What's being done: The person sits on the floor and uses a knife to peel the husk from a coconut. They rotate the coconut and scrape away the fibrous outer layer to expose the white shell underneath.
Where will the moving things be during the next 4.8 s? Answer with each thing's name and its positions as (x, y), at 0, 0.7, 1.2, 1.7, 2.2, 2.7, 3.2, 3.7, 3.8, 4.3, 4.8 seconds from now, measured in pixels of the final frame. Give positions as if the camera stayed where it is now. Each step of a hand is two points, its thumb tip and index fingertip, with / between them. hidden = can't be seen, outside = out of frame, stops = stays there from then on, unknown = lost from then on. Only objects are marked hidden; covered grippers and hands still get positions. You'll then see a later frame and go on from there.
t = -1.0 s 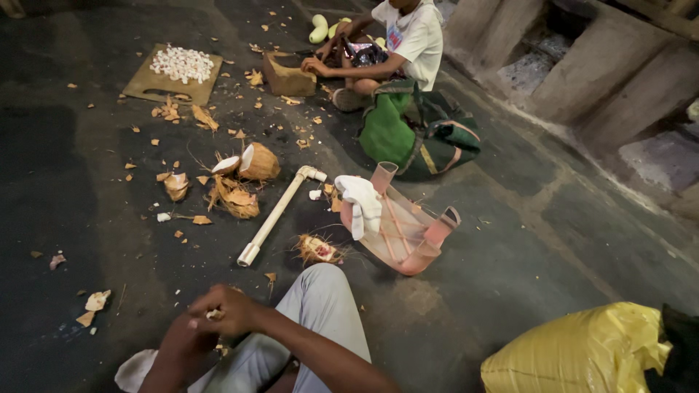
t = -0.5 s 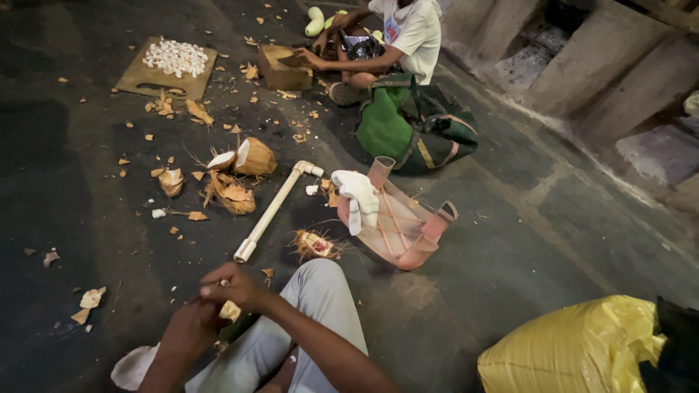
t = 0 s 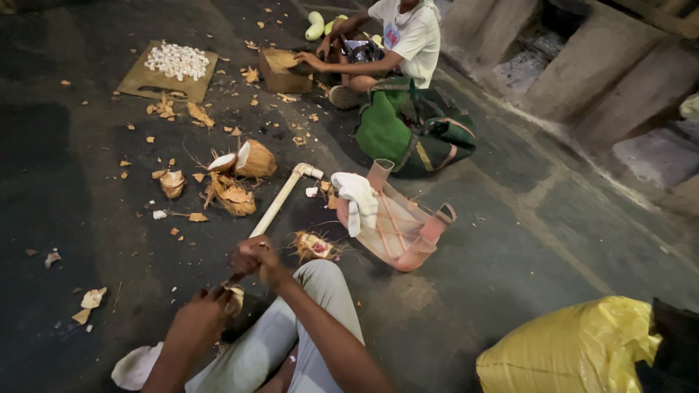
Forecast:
small yellow-handled knife: (236, 277) (248, 262) (256, 259) (246, 268) (251, 270) (238, 276) (236, 277) (243, 275) (244, 274) (252, 268) (272, 240)
partly peeled coconut piece: (230, 302) (227, 304) (227, 305) (225, 307) (223, 305) (219, 301) (225, 304) (224, 309) (224, 308) (220, 319) (216, 310)
left hand: (224, 316)/(228, 297) (226, 323)/(231, 291) (223, 326)/(227, 303) (219, 327)/(225, 303) (218, 325)/(224, 299) (215, 325)/(220, 292) (215, 323)/(224, 293) (214, 323)/(230, 300) (215, 323)/(231, 297) (212, 342)/(214, 309) (224, 333)/(210, 292)
right hand: (245, 248)/(261, 261) (270, 225)/(276, 242) (280, 222)/(284, 240) (259, 236)/(267, 251) (240, 271)/(248, 280) (234, 275)/(229, 275) (230, 277)/(242, 284) (259, 242)/(269, 255) (261, 239)/(269, 253) (273, 229)/(278, 246) (280, 220)/(278, 226)

